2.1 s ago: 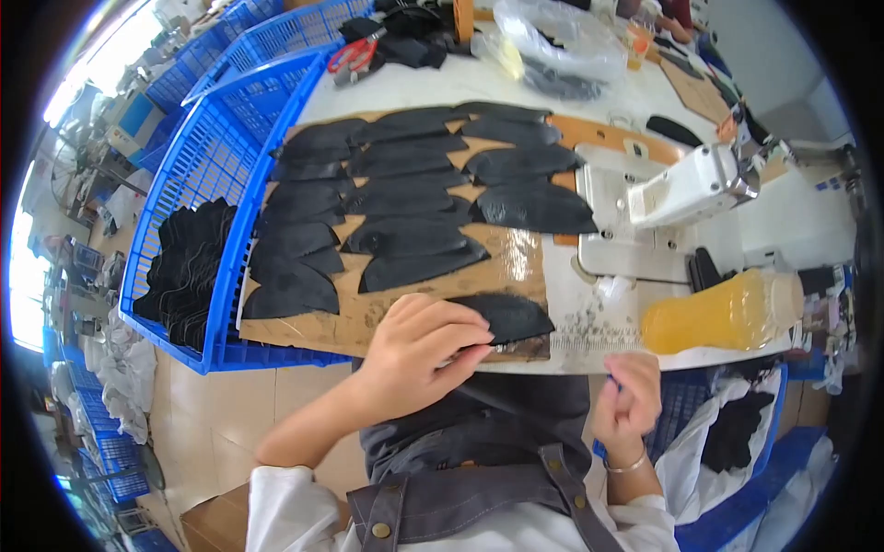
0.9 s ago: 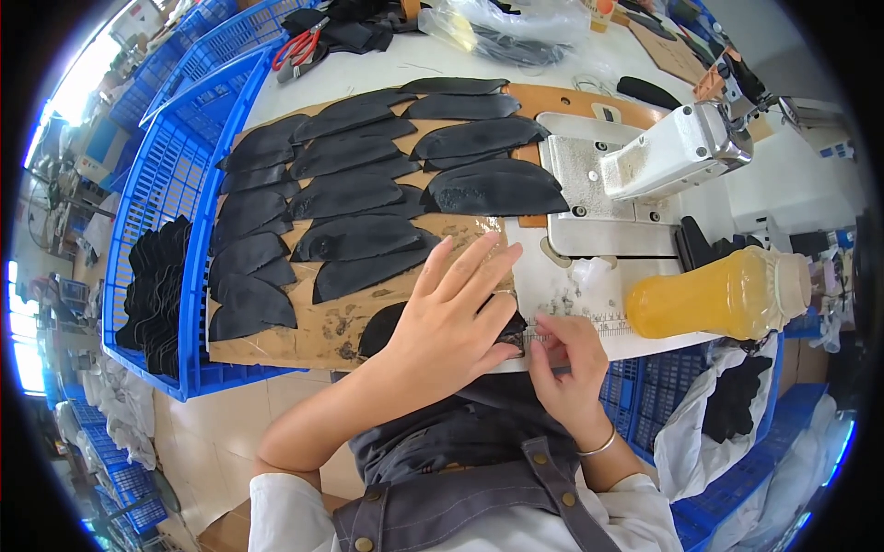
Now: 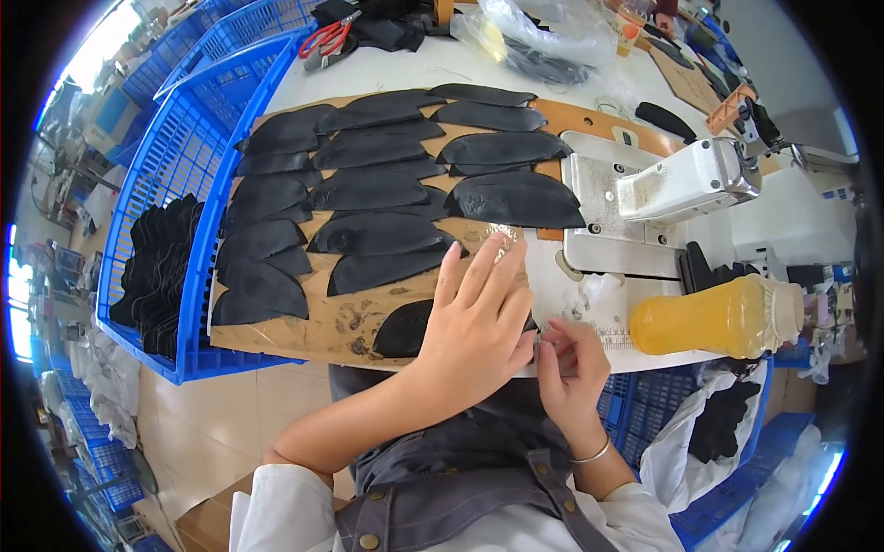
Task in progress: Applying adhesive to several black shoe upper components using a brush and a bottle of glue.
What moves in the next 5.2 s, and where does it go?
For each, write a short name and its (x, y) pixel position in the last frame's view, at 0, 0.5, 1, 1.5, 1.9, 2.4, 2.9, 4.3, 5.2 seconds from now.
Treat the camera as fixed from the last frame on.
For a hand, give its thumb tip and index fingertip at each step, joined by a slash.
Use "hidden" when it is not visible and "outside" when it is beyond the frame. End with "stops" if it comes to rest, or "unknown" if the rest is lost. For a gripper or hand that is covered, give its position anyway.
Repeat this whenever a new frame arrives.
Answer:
black curved shoe upper piece: (407, 327) (416, 327) (439, 321) (419, 329) (272, 300) (371, 215) (449, 195) (547, 227) (467, 246)
crumpled white scrap: (602, 291) (602, 291) (602, 291) (602, 291) (602, 291) (587, 347) hidden hidden hidden
left hand: (521, 330)/(518, 312) (515, 334)/(505, 330) (512, 332)/(504, 332) (447, 318)/(429, 318) (238, 291)/(245, 273) (368, 191)/(353, 196) (455, 165)/(442, 171) (550, 239)/(543, 232) (548, 262)/(548, 237)
right hand: (541, 347)/(553, 323) (536, 335)/(553, 312) (535, 334)/(550, 313) (537, 334)/(551, 313) (537, 339)/(553, 313) (584, 356)/(602, 322) (773, 328)/(780, 330) (619, 409)/(623, 403) (602, 405)/(603, 399)

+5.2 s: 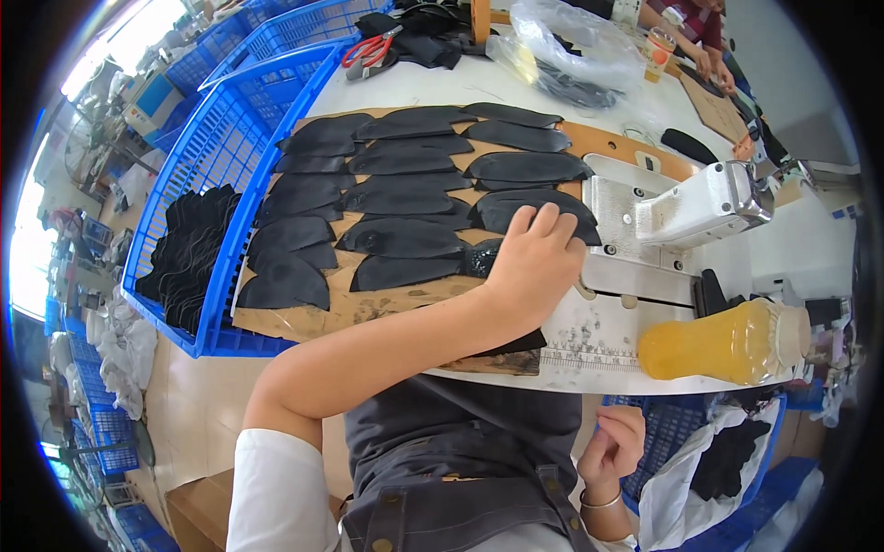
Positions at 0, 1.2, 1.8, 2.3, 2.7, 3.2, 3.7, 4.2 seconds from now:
bottle of yellow glue with cloth applicator: (724, 344) (724, 344) (724, 344) (730, 347) (686, 372) (689, 344) (716, 384) (675, 390)
black curved shoe upper piece: (486, 258) (529, 256) stops
left hand: (563, 280)/(563, 255) (430, 399)/(397, 385) (453, 439)/(442, 429) (511, 442)/(494, 442) (620, 447)/(629, 321) (711, 412)/(685, 286) (709, 406)/(700, 305) (689, 430)/(678, 303)
right hand: (603, 425)/(604, 419) (719, 407)/(729, 394) (743, 411)/(754, 397) (690, 361)/(728, 316) (616, 383)/(657, 336) (582, 463)/(623, 403) (628, 413)/(631, 332) (704, 392)/(703, 291)

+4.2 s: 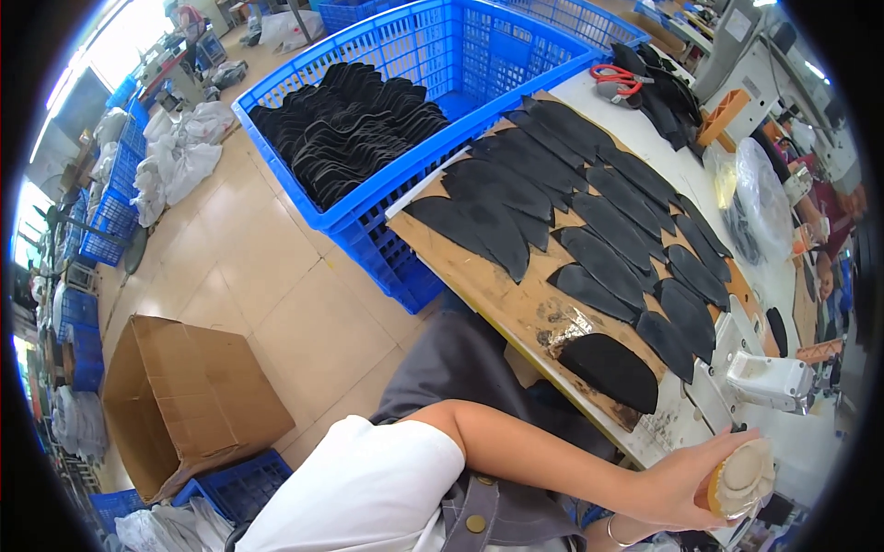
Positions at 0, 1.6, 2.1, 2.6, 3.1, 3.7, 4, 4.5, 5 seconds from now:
bottle of yellow glue with cloth applicator: (735, 480) (713, 413) (709, 387) (691, 375) (725, 400) (691, 395) (723, 446) (706, 473) (690, 468)
left hand: (713, 516)/(755, 432) (550, 358)/(563, 355) (545, 360)/(560, 355) (547, 359)/(560, 354) (546, 357)/(559, 353) (550, 356)/(563, 351) (545, 355)/(555, 350) (624, 414)/(661, 383) (626, 423)/(652, 395)
right hand: (729, 496)/(759, 434) (738, 441)/(739, 371) (631, 376)/(692, 327) (594, 370)/(647, 313) (647, 383)/(697, 349) (594, 376)/(658, 330) (661, 417)/(706, 391) (721, 502)/(734, 448) (715, 489)/(724, 440)

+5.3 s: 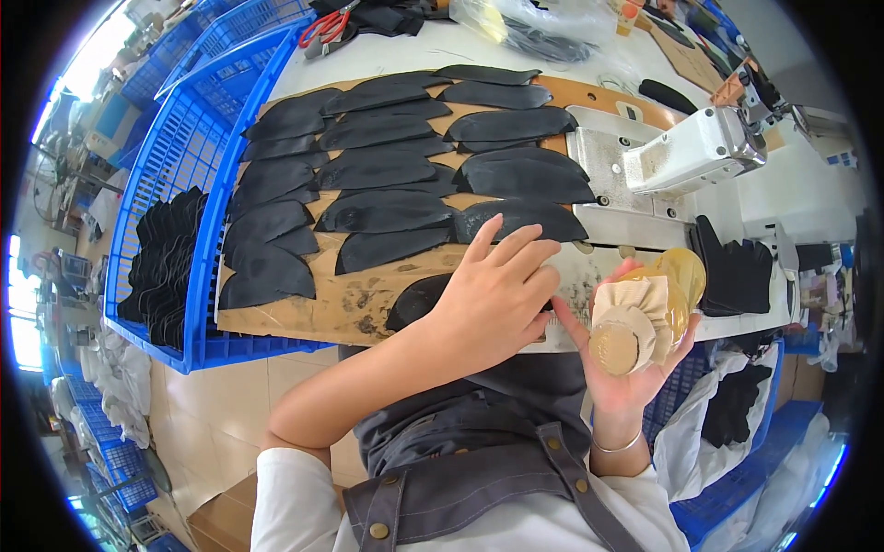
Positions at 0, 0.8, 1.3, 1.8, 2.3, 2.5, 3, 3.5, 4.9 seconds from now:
bottle of yellow glue with cloth applicator: (646, 310) (643, 297) (647, 292) (640, 293) (650, 299) (638, 290) (497, 256) (562, 252) (724, 309)
black curved shoe upper piece: (435, 298) (277, 232) (202, 142) (303, 145) (275, 161) stops
left hand: (538, 314)/(539, 290) (216, 220)/(211, 217) (174, 121)/(174, 129) (295, 158)/(286, 151) (282, 196)/(294, 151) (383, 334)/(389, 310) (392, 342)/(396, 324) (394, 341)/(398, 323) (399, 345)/(373, 330)
right hand: (698, 321)/(660, 263) (689, 308)/(647, 252) (685, 292)/(647, 256) (685, 297)/(645, 249) (684, 300)/(649, 258) (675, 309)/(634, 243) (421, 338)/(437, 217) (478, 315)/(472, 243) (736, 331)/(735, 263)

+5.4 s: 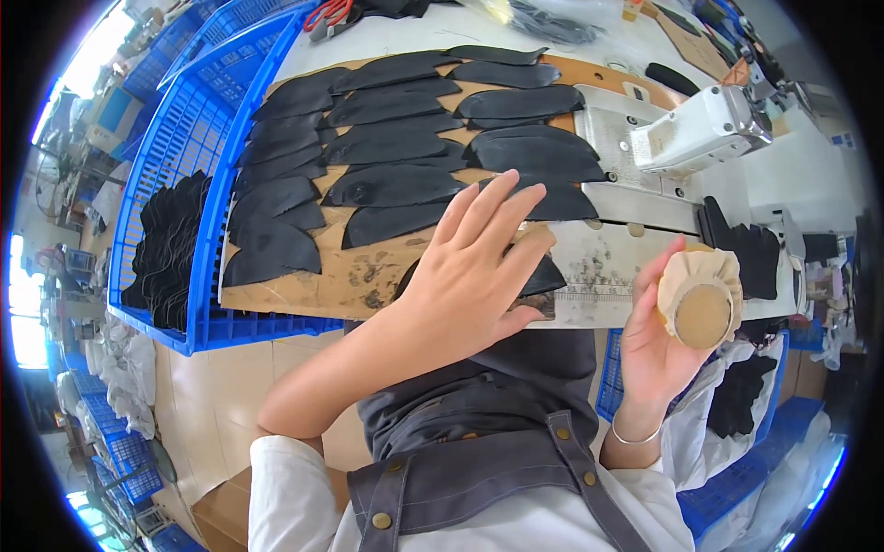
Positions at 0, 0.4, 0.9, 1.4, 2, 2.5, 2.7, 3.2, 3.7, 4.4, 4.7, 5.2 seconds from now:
bottle of yellow glue with cloth applicator: (700, 294) (689, 297) (673, 290) (666, 282) (659, 272) (660, 272) (666, 274) (626, 252) (528, 225) (700, 251) (533, 212) (735, 272)
black curved shoe upper piece: (532, 277) (532, 277) (532, 277) (480, 268) (201, 145) (286, 163) (267, 176) stops
left hand: (524, 311)/(546, 246) (533, 305)/(550, 253) (558, 304)/(564, 268) (550, 277)/(541, 258) (182, 155)/(181, 159) (292, 174)/(268, 153) (298, 181)/(249, 120) (395, 309)/(396, 287) (406, 313)/(405, 302) (414, 315)/(409, 301) (414, 317)/(412, 299) (407, 316)/(395, 302)
right hand: (735, 311)/(701, 246) (729, 306)/(686, 241) (719, 298)/(676, 234) (711, 294)/(674, 234) (700, 268)/(661, 233) (702, 270)/(662, 233) (703, 275)/(663, 237) (671, 265)/(626, 203) (433, 307)/(431, 207) (609, 285)/(643, 225) (426, 331)/(419, 251) (673, 276)/(708, 228)

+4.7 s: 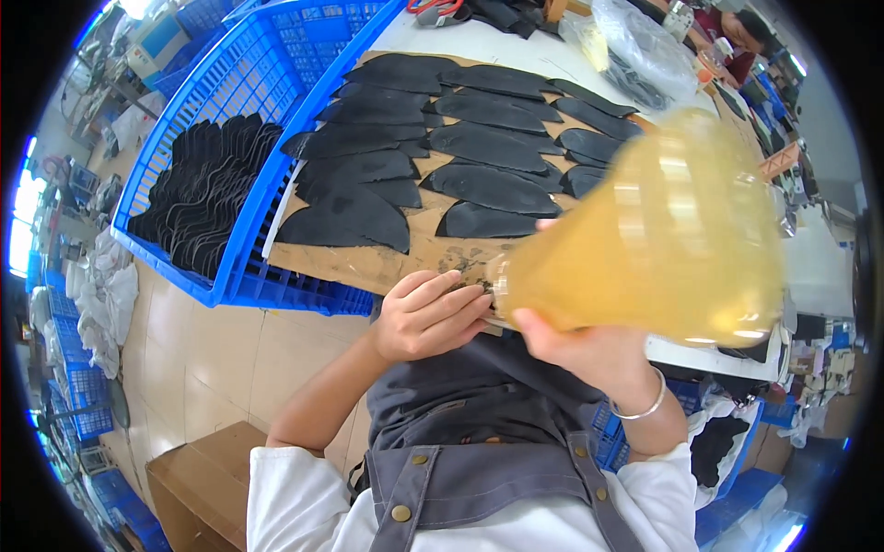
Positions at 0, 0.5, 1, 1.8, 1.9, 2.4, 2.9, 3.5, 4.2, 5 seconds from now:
bottle of yellow glue with cloth applicator: (642, 248) (747, 325) (707, 334) (692, 328) (687, 327) (689, 326) (684, 323) (688, 317) (687, 317) (682, 315)
black curved shoe upper piece: (554, 290) (554, 290) (554, 290) (554, 290) (554, 290) (550, 289) (549, 288) (329, 182) (339, 187) (351, 190)
left hand: (475, 318)/(485, 300) (472, 316)/(471, 300) (580, 327)/(614, 275) (591, 330)/(603, 291) (597, 328)/(602, 295) (594, 310)/(610, 297) (595, 296)/(603, 280) (309, 161)/(307, 153) (341, 208)/(328, 174) (345, 201)/(341, 180)
right hand: (520, 331)/(538, 257) (702, 321)/(732, 288) (737, 353)/(718, 297) (727, 343)/(707, 290) (724, 341)/(700, 288) (726, 340)/(699, 285) (721, 337)/(696, 283) (719, 320)/(690, 283) stops

